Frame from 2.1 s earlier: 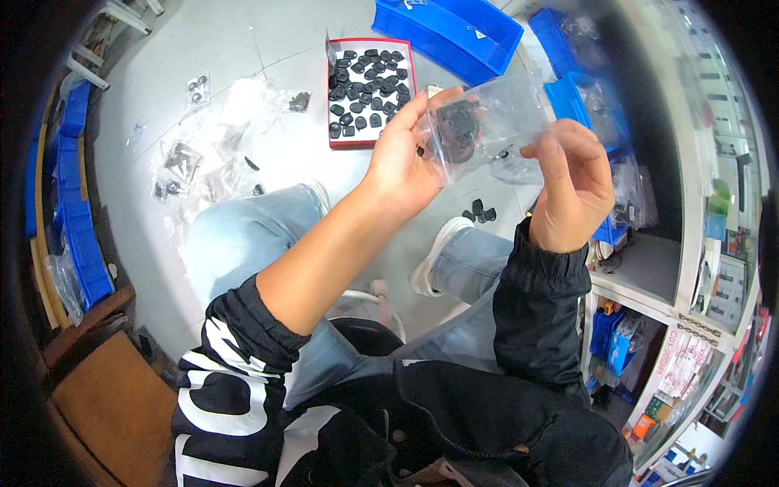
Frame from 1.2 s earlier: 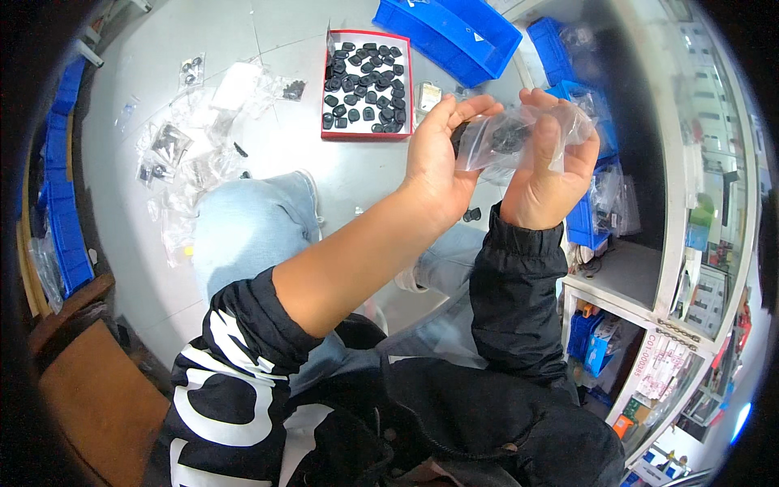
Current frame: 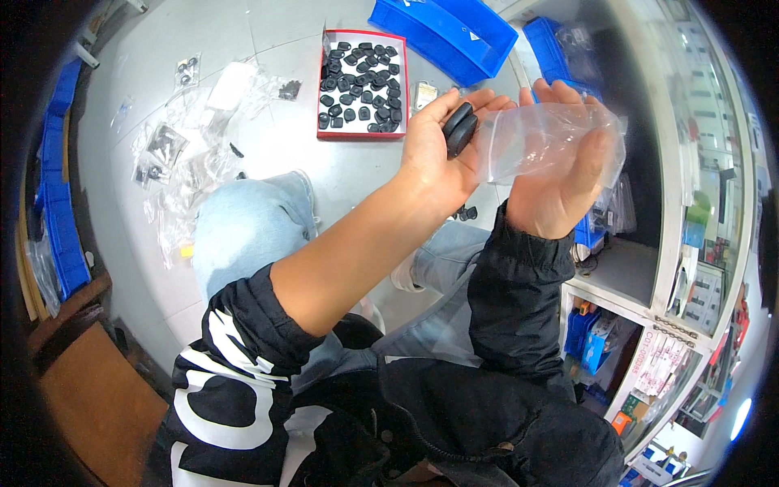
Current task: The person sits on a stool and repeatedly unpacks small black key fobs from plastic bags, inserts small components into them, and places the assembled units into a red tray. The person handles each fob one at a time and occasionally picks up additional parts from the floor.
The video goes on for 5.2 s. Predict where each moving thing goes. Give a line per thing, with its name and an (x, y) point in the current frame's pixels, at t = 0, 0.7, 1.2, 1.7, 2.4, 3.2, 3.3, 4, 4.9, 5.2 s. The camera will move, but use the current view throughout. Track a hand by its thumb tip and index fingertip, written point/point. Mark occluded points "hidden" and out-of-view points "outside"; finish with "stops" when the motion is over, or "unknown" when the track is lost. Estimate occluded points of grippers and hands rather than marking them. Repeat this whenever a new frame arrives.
large clear plastic bag: (550, 142) (556, 136) (509, 133) (546, 153) (528, 241) stops
black key fob shell: (463, 135) (461, 138) (434, 124) (415, 112) (435, 102) (444, 110) (451, 101) (497, 66) (487, 98) (483, 109)
black key fob shell: (455, 121) (454, 123) (427, 111) (411, 100) (437, 89) (437, 89) (434, 80) (432, 78) (430, 81) (445, 107)
bunch of small black buttons: hidden hidden hidden hidden hidden hidden hidden (430, 105) (423, 106) (427, 127)
left hand: (451, 91)/(484, 95) (452, 90)/(488, 101) (429, 81)/(463, 81) (420, 76)/(450, 71) (453, 67)/(476, 67) (421, 56)/(477, 72) (410, 48)/(466, 63) (427, 48)/(472, 61) (408, 41)/(468, 69) (431, 56)/(468, 95)
right hand: (610, 142)/(591, 93) (615, 134)/(571, 93) (584, 155)/(572, 100) (608, 204)/(618, 190) (525, 291)/(521, 294) (462, 121)/(462, 94) (468, 112)/(470, 89) (506, 75)/(508, 63) (509, 84)/(511, 53) (462, 114)/(457, 90)

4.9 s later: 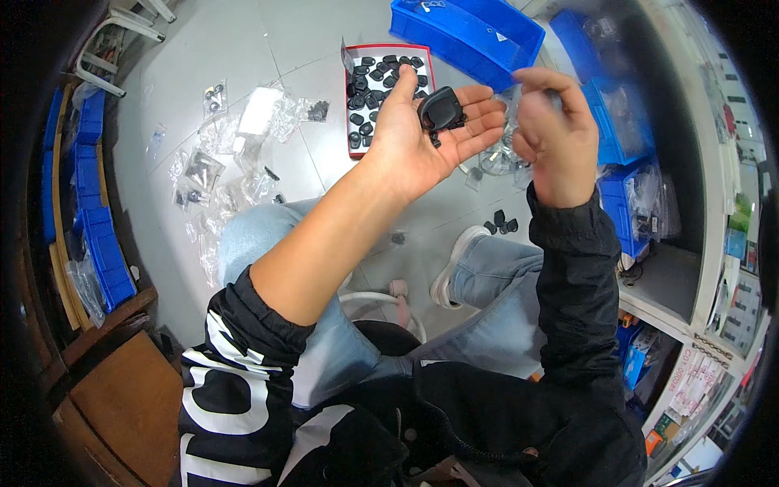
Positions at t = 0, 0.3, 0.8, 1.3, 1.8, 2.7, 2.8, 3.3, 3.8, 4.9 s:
black key fob shell: (441, 110) (459, 137) (483, 133) (452, 126) hidden hidden hidden hidden hidden hidden
bunch of small black buttons: (436, 139) (443, 159) (431, 124) (342, 91) (348, 87) (468, 176) (470, 174) (484, 167) (499, 159) (487, 154)
left hand: (410, 68)/(481, 91) (439, 81)/(485, 119) (413, 60)/(479, 85) (320, 47)/(372, 42) (301, 44)/(378, 33) (439, 105)/(506, 126) (464, 105)/(524, 120) (524, 102)/(570, 126) (468, 86)/(537, 110) (472, 81)/(539, 107)
right hand: (519, 113)/(520, 74) (476, 146)/(469, 119) (509, 144)/(501, 128) (457, 131)/(457, 130) (423, 116)/(427, 123) (500, 173)/(504, 151) (516, 170)/(514, 148) (566, 167)/(561, 148) (538, 153)/(542, 139) (510, 155)/(512, 141)

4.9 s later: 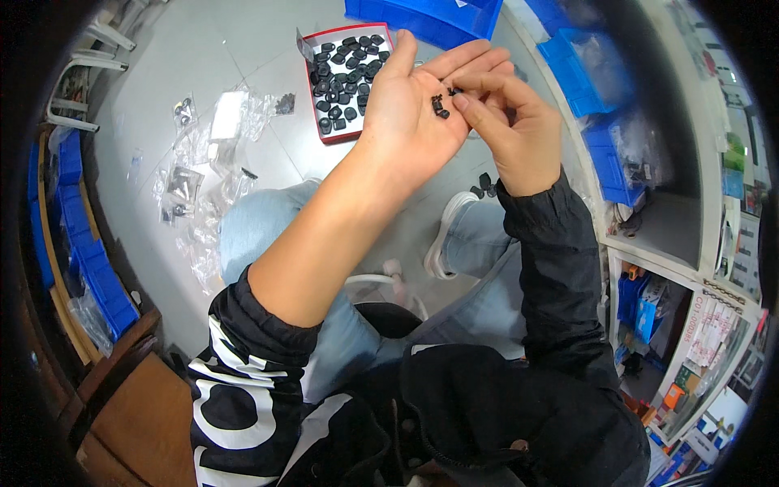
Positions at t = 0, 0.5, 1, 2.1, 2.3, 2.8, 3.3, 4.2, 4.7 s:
bunch of small black buttons: (441, 106) (439, 109) (438, 112) hidden hidden hidden hidden hidden (346, 190)
left hand: (408, 34)/(489, 49) (400, 33)/(481, 45) (398, 35)/(487, 49) (404, 34)/(500, 56) (400, 36)/(499, 55) (273, 30)/(314, 28) (173, 172)/(181, 190) (242, 221)/(244, 227) (266, 213)/(264, 218)
right hand: (464, 101)/(465, 87) (484, 81)/(474, 81) (502, 109)/(487, 114) (455, 134)/(455, 115) (476, 118)/(470, 101) (456, 121)/(447, 130) (390, 178)/(399, 173) (362, 154)/(361, 164) (333, 175)/(325, 184)

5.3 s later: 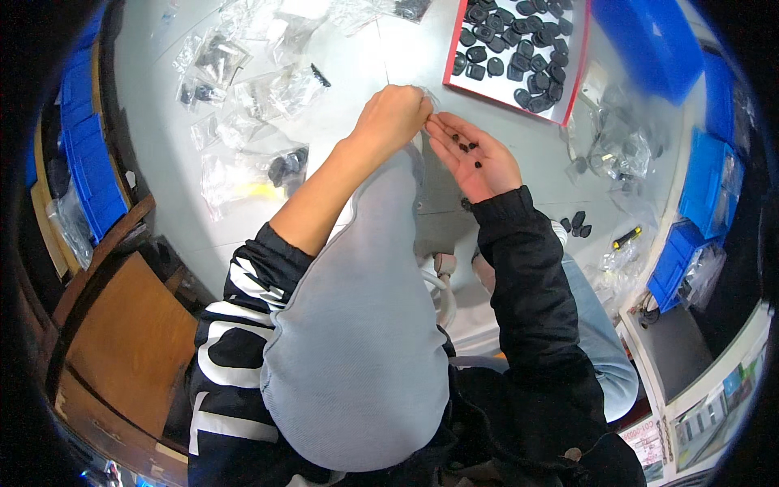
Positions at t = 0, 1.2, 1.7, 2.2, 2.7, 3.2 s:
small bag of black buttons: (428, 100) (334, 119) (313, 122) stops
small clear zip bag: hidden hidden (282, 102) (346, 78) (443, 112) (444, 118)
left hand: (425, 101)/(412, 110) (317, 128)/(310, 130) (275, 109)/(274, 114) (342, 79)/(334, 83) (438, 127)/(444, 124) (424, 108)/(434, 124)
right hand: (467, 125)/(441, 117) (471, 132)/(449, 124) (472, 148)/(451, 140) (438, 138)/(430, 124) (448, 128)/(451, 122) (445, 131)/(446, 130)

